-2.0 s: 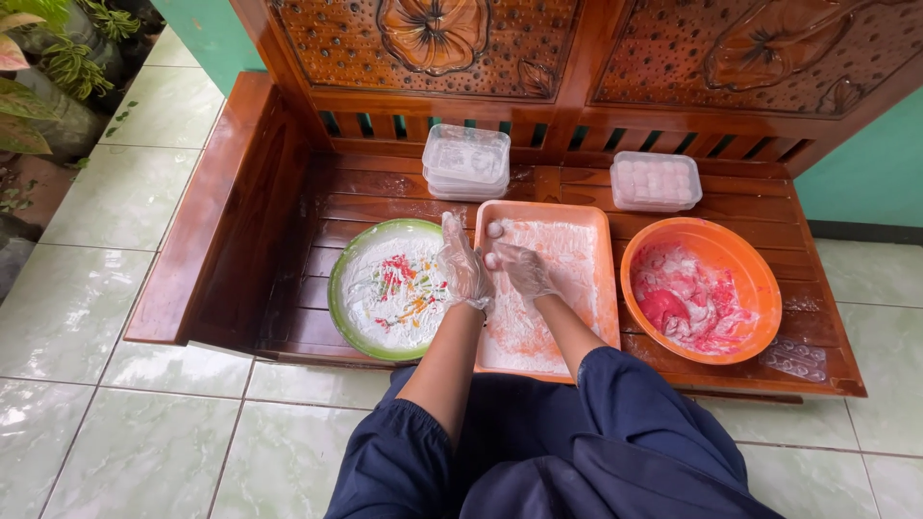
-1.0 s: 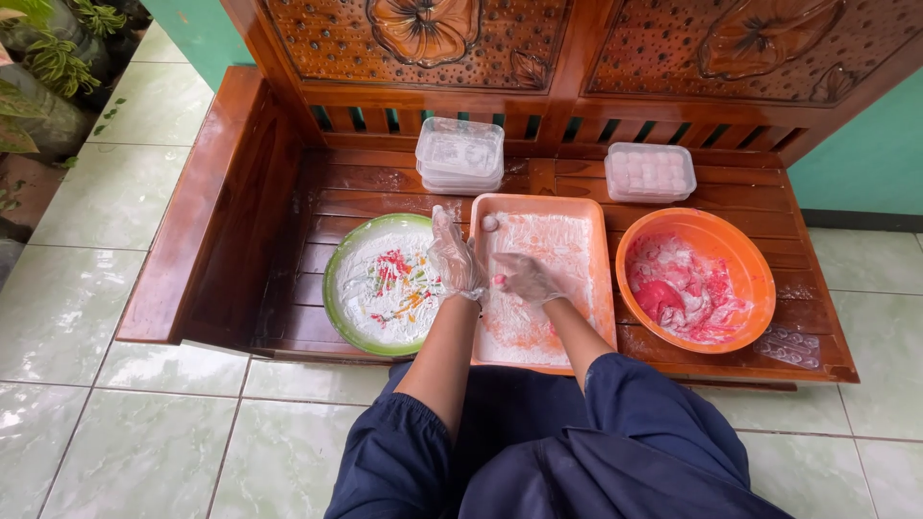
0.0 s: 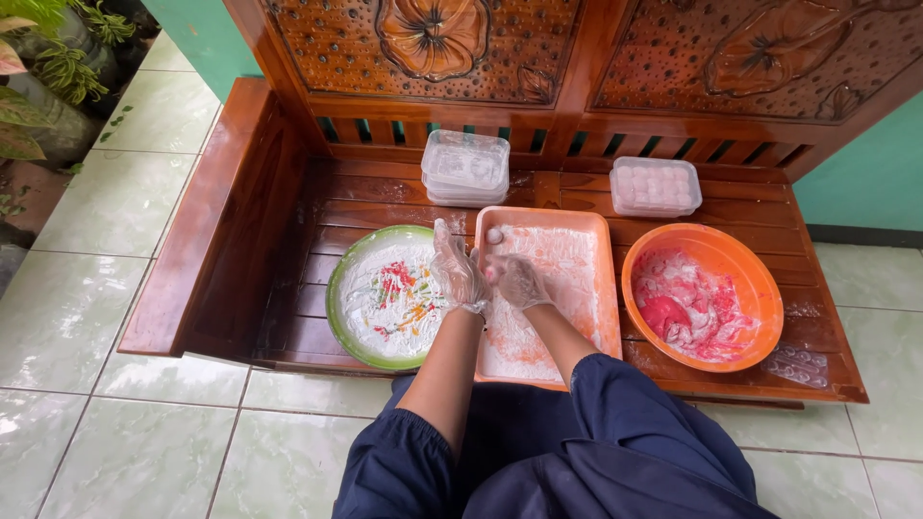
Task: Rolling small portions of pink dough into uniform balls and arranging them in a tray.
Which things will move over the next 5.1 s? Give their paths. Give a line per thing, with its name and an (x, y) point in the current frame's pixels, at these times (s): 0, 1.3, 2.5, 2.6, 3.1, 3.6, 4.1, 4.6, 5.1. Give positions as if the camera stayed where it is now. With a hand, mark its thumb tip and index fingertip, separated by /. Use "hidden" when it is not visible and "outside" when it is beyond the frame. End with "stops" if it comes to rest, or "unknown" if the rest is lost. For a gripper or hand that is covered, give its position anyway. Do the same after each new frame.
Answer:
flour-coated dough ball: (492, 272) hidden (482, 255) (483, 256) (489, 252) (498, 252) stops
bright pink dough portion: hidden hidden hidden hidden hidden (560, 344) (565, 324) stops
left hand: (440, 229)/(441, 229) (460, 240)/(438, 229) (446, 234)/(443, 225) (448, 234)/(443, 225) (451, 233)/(447, 224) (451, 231)/(454, 228) (480, 236)/(483, 228) (555, 275)/(550, 275) (560, 326)/(547, 332)
right hand: (495, 270)/(490, 252) (536, 254)/(515, 249) (489, 271)/(486, 254) (492, 273)/(483, 260) (498, 255)/(490, 239) (546, 340)/(547, 332) (572, 339)/(560, 325) (584, 344)/(558, 321) (580, 342)/(570, 326)

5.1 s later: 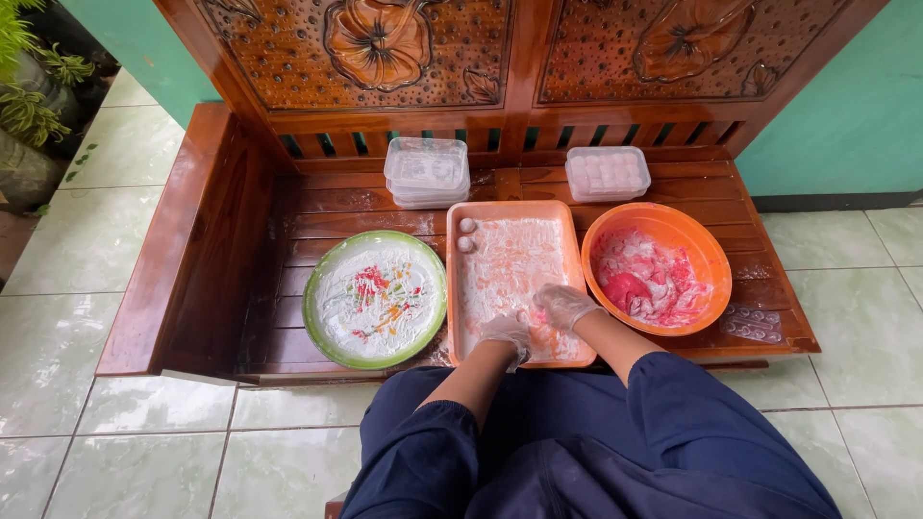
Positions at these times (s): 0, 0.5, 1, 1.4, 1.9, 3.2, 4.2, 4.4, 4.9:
bright pink dough portion: (539, 316) (537, 245) (522, 263) (518, 252) (520, 247) (512, 247) (517, 251) (520, 254) (508, 258)
left hand: (537, 313)/(526, 321) (538, 295)/(525, 303) (519, 250)/(519, 247) (528, 258)/(509, 232) (511, 245)/(507, 228) (504, 242)/(501, 224) (528, 250)/(505, 215) (520, 244)/(502, 212) (501, 244)/(489, 216)
right hand: (557, 327)/(547, 313) (529, 239)/(537, 227) (518, 262)/(511, 243) (512, 268)/(513, 226) (509, 258)/(512, 250) (511, 255)/(510, 239) (514, 246)/(519, 233) (524, 245)/(529, 232) (499, 261)/(501, 251)

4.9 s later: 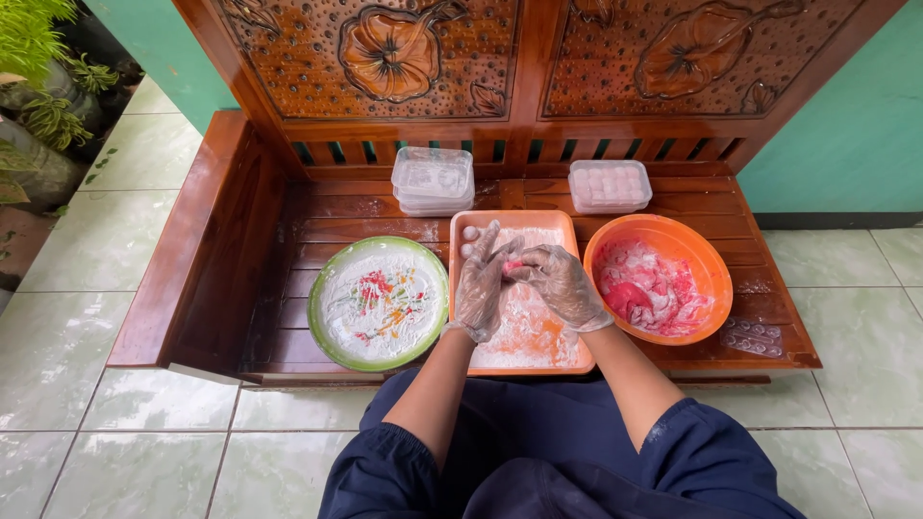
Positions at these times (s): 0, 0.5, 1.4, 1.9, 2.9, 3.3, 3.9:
bright pink dough portion: (512, 267) (522, 261) (504, 272) (532, 276) (520, 287) (518, 279) (492, 288)
left hand: (506, 253)/(494, 226) (520, 255)/(503, 219) (500, 265)/(481, 236) (536, 260)/(512, 219) (533, 249)/(518, 224) (521, 252)/(511, 223) (449, 246)/(457, 222)
right hand: (502, 269)/(505, 259) (515, 262)/(521, 259) (499, 272)/(498, 262) (521, 252)/(536, 273) (512, 266)/(519, 273) (534, 231)/(526, 242) (483, 273)/(476, 241)

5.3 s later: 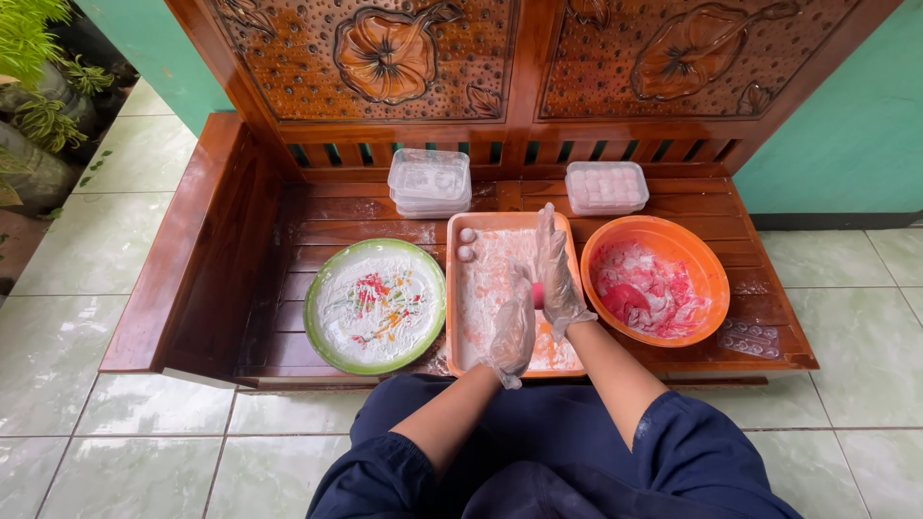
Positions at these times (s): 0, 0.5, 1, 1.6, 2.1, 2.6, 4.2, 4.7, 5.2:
bright pink dough portion: (537, 294) (491, 292) (534, 289) (505, 284) (521, 285) (502, 286) (518, 291) (507, 293) (524, 295)
left hand: (530, 299)/(530, 262) (491, 265)/(462, 234) (520, 277)/(530, 264) (476, 251)/(484, 228) (509, 272)/(511, 254) (454, 242)/(479, 219) (530, 284)/(511, 269) (511, 281)/(507, 239) (510, 281)/(535, 306)
right hand: (559, 243)/(545, 211) (512, 283)/(494, 258) (569, 231)/(542, 211) (517, 257)/(496, 238) (561, 241)/(524, 222) (525, 269)/(508, 245) (543, 263)/(522, 236) (504, 270)/(500, 246) (532, 259)/(517, 237)

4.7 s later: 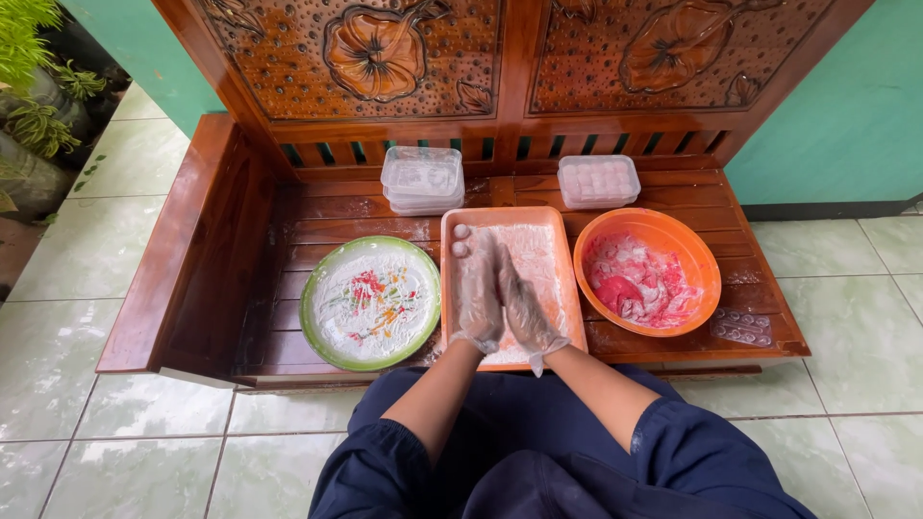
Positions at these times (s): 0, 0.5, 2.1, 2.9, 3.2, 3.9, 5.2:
bright pink dough portion: (499, 288) (517, 290) (515, 278) (480, 280) (509, 280) (478, 279) (494, 283)
left hand: (503, 277)/(499, 234) (503, 276)/(528, 301) (485, 247)/(502, 226) (437, 236)/(451, 219) (484, 252)/(501, 225) (437, 235)/(453, 216) (450, 240)/(473, 220)
right hand: (494, 264)/(491, 241) (523, 253)/(509, 232) (531, 257)/(512, 230) (494, 289)/(477, 255) (525, 266)/(498, 238) (490, 287)/(475, 256) (496, 280)/(486, 249)

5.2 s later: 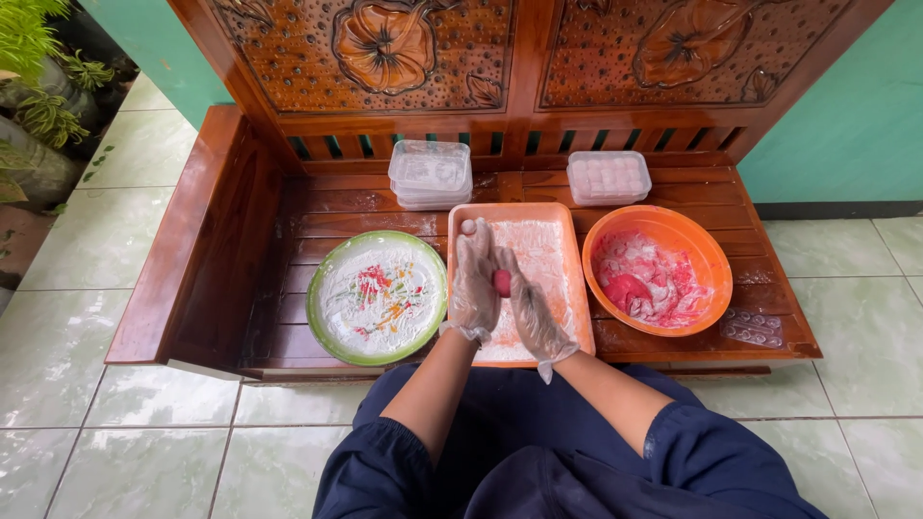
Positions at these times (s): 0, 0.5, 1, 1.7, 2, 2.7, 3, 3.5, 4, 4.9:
bright pink dough portion: (502, 283) (530, 284) (489, 288) (516, 288) (483, 288) (523, 289) (494, 292) (506, 290) (509, 291) (531, 289)
left hand: (457, 239)/(481, 218) (507, 270)/(523, 251) (448, 237)/(465, 221) (516, 272)/(510, 246) (456, 238)/(466, 220) (466, 248)/(480, 232) (467, 244)/(475, 241) (463, 254)/(478, 232) (499, 261)/(504, 252) (490, 262)/(519, 247)
right hand: (504, 280)/(494, 248) (552, 250)/(517, 224) (508, 283)/(484, 252) (553, 248)/(511, 223) (504, 295)/(480, 257) (546, 252)/(518, 228) (521, 271)/(485, 242) (509, 280)/(498, 246) (541, 263)/(506, 234) (559, 246)/(530, 223)

